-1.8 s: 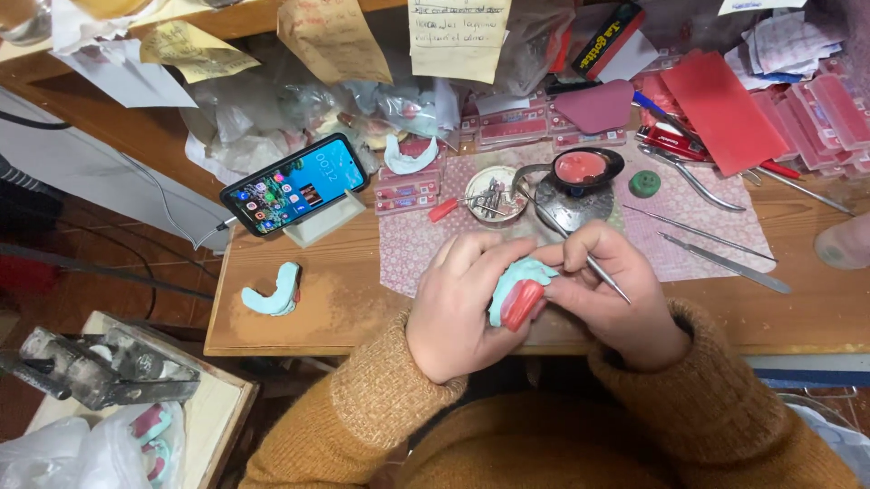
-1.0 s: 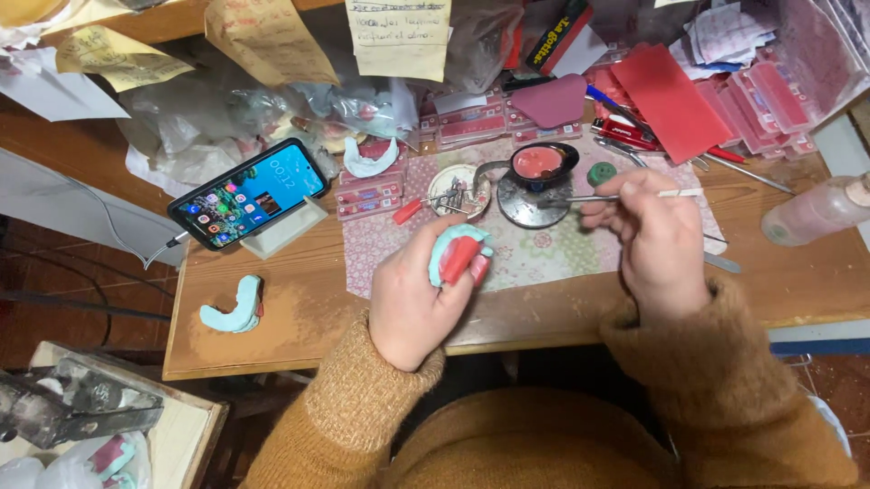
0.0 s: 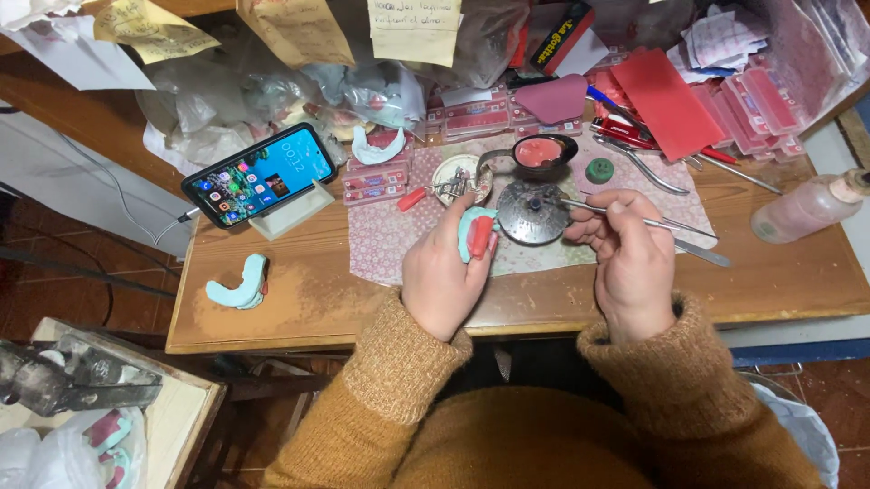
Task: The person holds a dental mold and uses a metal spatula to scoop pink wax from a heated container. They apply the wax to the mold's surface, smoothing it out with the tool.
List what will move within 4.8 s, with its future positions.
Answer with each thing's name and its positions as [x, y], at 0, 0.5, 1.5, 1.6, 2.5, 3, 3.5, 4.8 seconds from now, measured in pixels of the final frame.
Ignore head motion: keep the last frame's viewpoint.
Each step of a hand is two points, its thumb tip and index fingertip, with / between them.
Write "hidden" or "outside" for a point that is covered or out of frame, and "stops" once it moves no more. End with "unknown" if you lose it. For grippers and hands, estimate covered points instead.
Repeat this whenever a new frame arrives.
metal wax spatula: [618, 215] [618, 218] [634, 202] [626, 178] [574, 233] [563, 238] [627, 174] [633, 170]
right hand: [619, 205]/[598, 200] [620, 207]/[597, 200] [638, 192]/[618, 188] [646, 169]/[625, 169] [605, 214]/[578, 226] [574, 239]/[557, 245] [652, 156]/[626, 162] [659, 155]/[633, 159]

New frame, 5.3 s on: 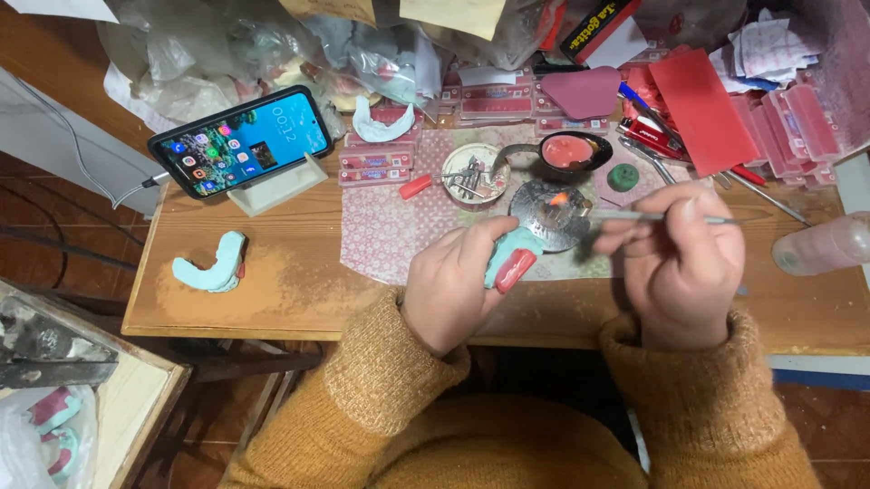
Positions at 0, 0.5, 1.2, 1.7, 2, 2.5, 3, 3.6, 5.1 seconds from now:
light blue dental mold with pink wax: [513, 259] [513, 265] [504, 252] [499, 251] [499, 251] [497, 248] [489, 240] stops
metal wax spatula: [655, 217] [624, 255] [606, 281] [584, 298] [590, 300] [603, 296] [636, 235] stops
left hand: [518, 264]/[507, 219] [523, 272]/[515, 225] [510, 259]/[497, 214] [514, 251]/[495, 214] [511, 252]/[492, 213] [511, 249]/[489, 213] [511, 243]/[482, 204] [508, 241]/[481, 202] [501, 247]/[483, 203]
right hand: [695, 200]/[656, 211] [652, 250]/[623, 258] [635, 289]/[590, 275] [600, 301]/[573, 284] [600, 303]/[571, 290] [603, 299]/[571, 287] [634, 222]/[613, 219] stops

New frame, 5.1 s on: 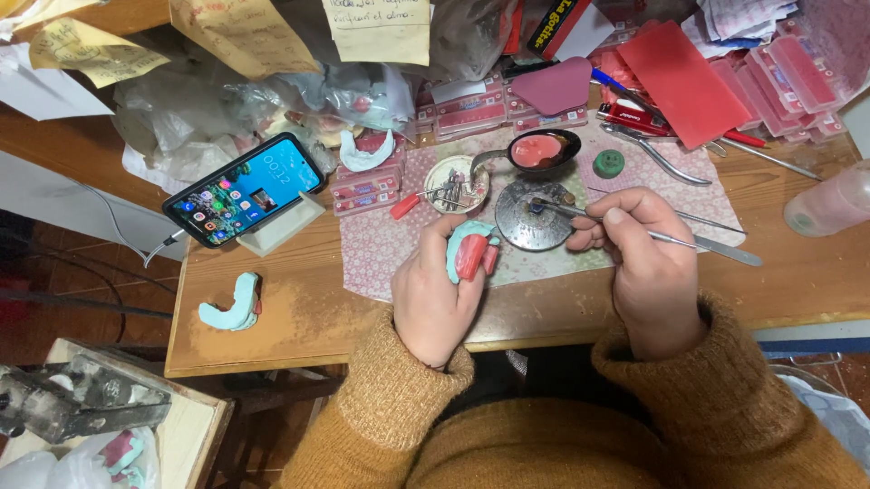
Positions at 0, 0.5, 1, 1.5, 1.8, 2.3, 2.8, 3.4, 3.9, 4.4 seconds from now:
metal wax spatula: [620, 225] [588, 268] [567, 269] [565, 270] [557, 287] [570, 293] [569, 299] [565, 280] [564, 281] [553, 285]
right hand: [613, 214]/[595, 212] [596, 257]/[563, 247] [573, 272]/[541, 262] [572, 270]/[544, 262] [565, 287]/[534, 278] [570, 287]/[540, 278] [570, 293]/[544, 283] [565, 284]/[538, 272] [561, 287]/[535, 276] [555, 285]/[531, 272]

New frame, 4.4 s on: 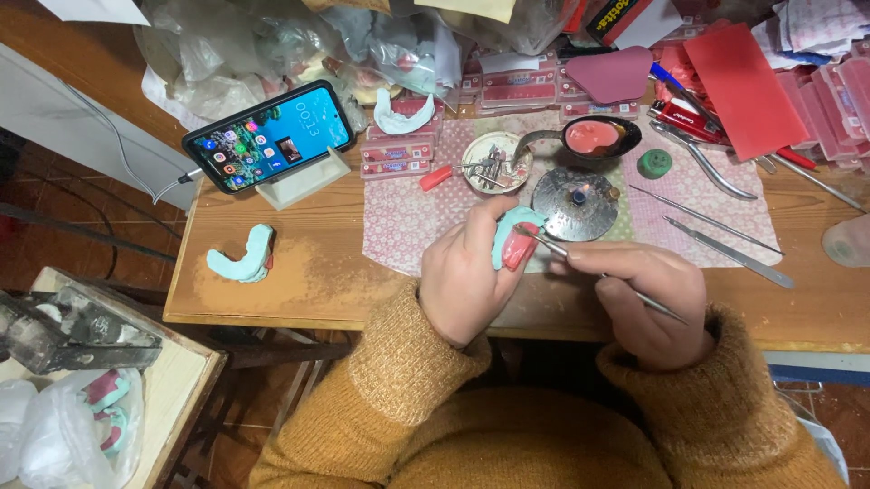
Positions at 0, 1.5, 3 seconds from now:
metal wax spatula: [602, 274] [684, 228] [615, 292]
right hand: [605, 274]/[579, 258] [671, 233]/[644, 226] [617, 293]/[592, 282]

